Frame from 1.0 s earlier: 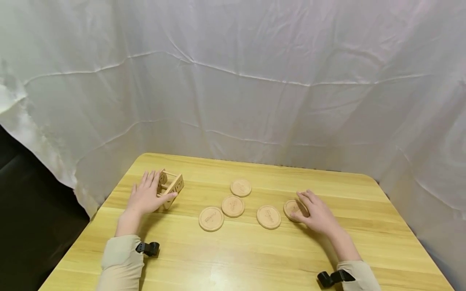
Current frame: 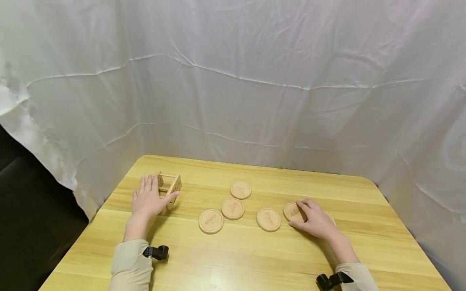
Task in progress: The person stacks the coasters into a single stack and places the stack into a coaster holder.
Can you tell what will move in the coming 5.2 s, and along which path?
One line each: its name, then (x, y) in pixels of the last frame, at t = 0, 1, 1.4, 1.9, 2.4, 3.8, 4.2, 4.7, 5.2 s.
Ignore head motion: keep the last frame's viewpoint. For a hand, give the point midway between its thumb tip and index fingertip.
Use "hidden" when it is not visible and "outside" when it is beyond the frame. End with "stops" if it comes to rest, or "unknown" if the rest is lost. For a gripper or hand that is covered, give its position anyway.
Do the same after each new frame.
round wooden coaster: (295, 213) (296, 212) (296, 212) (295, 212) (291, 210) (271, 218) stops
right hand: (295, 212) (296, 209) (296, 209) (296, 211) (292, 210) (271, 217) stops

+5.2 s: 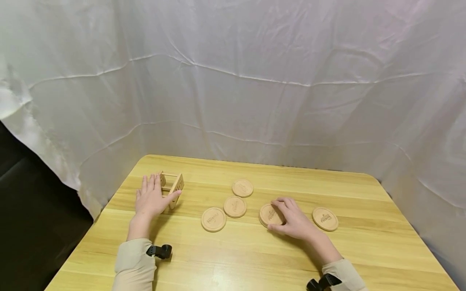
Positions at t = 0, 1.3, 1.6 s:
right hand: (271, 214) (255, 199) (244, 194)

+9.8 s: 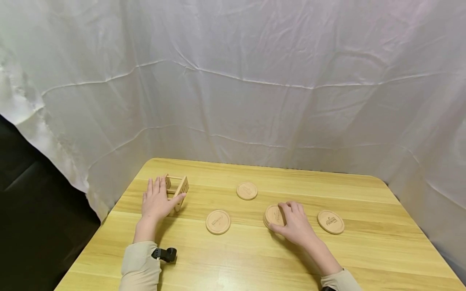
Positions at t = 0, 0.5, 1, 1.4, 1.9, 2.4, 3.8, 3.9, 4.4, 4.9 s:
round wooden coaster: (331, 221) (331, 221) (331, 221) (331, 221) (331, 221) (330, 221) (328, 219) (327, 218) (326, 216) (316, 210)
right hand: (275, 214) (278, 210) (291, 209) (309, 209) (327, 211) (329, 216) (327, 217) (327, 216) (325, 215) (317, 209)

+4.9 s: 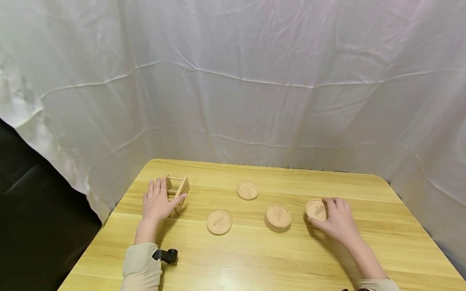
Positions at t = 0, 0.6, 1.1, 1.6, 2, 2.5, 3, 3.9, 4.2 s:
round wooden coaster: (317, 210) (305, 207) (293, 208) (284, 211) (280, 213) stops
right hand: (318, 209) (305, 206) (293, 207) (283, 210) (280, 212) stops

